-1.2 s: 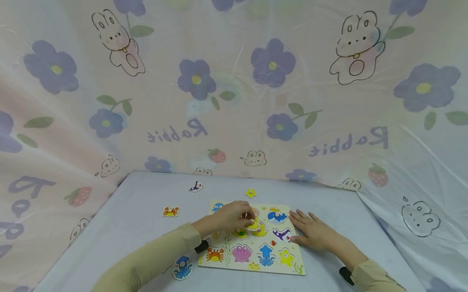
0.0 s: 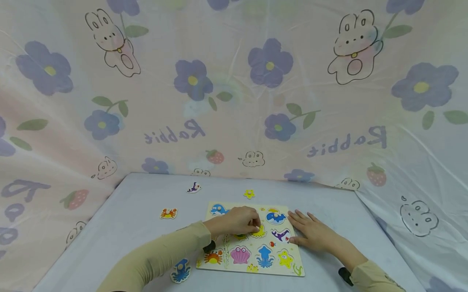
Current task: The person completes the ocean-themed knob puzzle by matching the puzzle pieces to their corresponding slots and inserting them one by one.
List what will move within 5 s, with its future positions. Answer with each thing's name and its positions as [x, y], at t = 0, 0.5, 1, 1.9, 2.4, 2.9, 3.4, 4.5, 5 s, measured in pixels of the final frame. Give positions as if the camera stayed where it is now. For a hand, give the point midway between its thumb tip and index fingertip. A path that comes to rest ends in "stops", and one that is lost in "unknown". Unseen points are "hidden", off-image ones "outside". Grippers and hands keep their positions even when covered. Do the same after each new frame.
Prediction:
purple whale puzzle piece: [194, 188] [194, 188] [194, 187] [195, 186] [196, 186] [198, 185] [205, 184] [271, 220] [280, 234]
left hand: [262, 232] [258, 223] [221, 191] [200, 184] [199, 187] [200, 186] [209, 186] [274, 225] [285, 234]

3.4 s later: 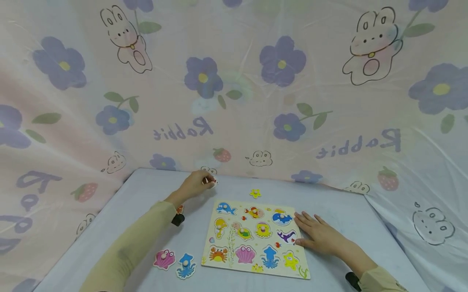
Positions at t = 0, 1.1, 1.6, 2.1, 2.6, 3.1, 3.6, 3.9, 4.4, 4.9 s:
purple whale puzzle piece: [211, 182] [278, 221] [287, 236] stops
left hand: [216, 185] [281, 226] [292, 236] [294, 242] [294, 243] [293, 242] [280, 221] [256, 207] [207, 201] [175, 205]

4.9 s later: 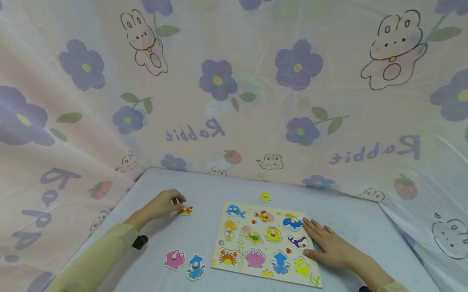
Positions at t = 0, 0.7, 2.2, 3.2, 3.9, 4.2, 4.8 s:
orange crab puzzle piece: [185, 211] [186, 210] [217, 229] [228, 258] stops
left hand: [185, 206] [187, 212] [219, 231] [231, 261] [232, 261] [222, 249] [184, 251]

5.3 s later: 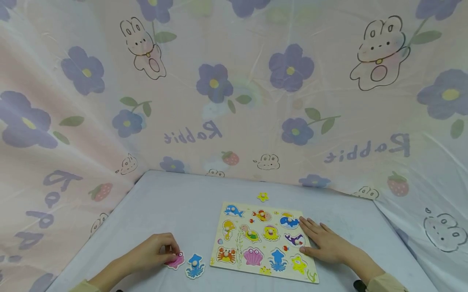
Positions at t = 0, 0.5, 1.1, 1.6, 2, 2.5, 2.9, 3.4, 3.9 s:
pink shell puzzle piece: [175, 260] [175, 260] [190, 250] [214, 246] [235, 251] [253, 255] stops
left hand: [178, 259] [176, 260] [190, 249] [216, 246] [236, 251] [255, 256] stops

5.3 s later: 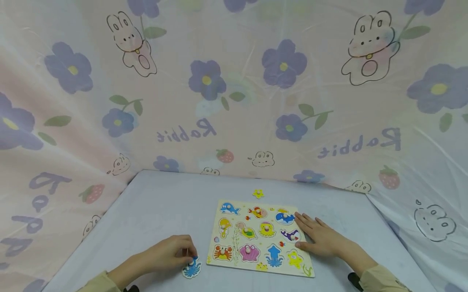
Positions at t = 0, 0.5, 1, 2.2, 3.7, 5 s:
blue squid puzzle piece: [191, 267] [191, 268] [192, 267] [254, 253] [274, 255] [275, 256]
left hand: [196, 263] [195, 267] [196, 268] [257, 253] [277, 256] [278, 257]

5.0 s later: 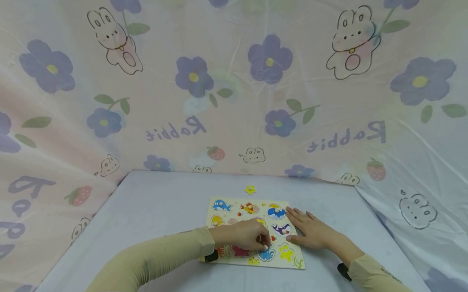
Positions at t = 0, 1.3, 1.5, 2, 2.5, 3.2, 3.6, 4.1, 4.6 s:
yellow starfish puzzle piece: [251, 190] [251, 190] [251, 190] [251, 190] [251, 190] [252, 191] [264, 203] [282, 239] [286, 253]
left hand: [269, 252] [266, 242] [263, 220] [253, 190] [254, 191] [256, 191] [268, 204] [286, 240] [291, 255]

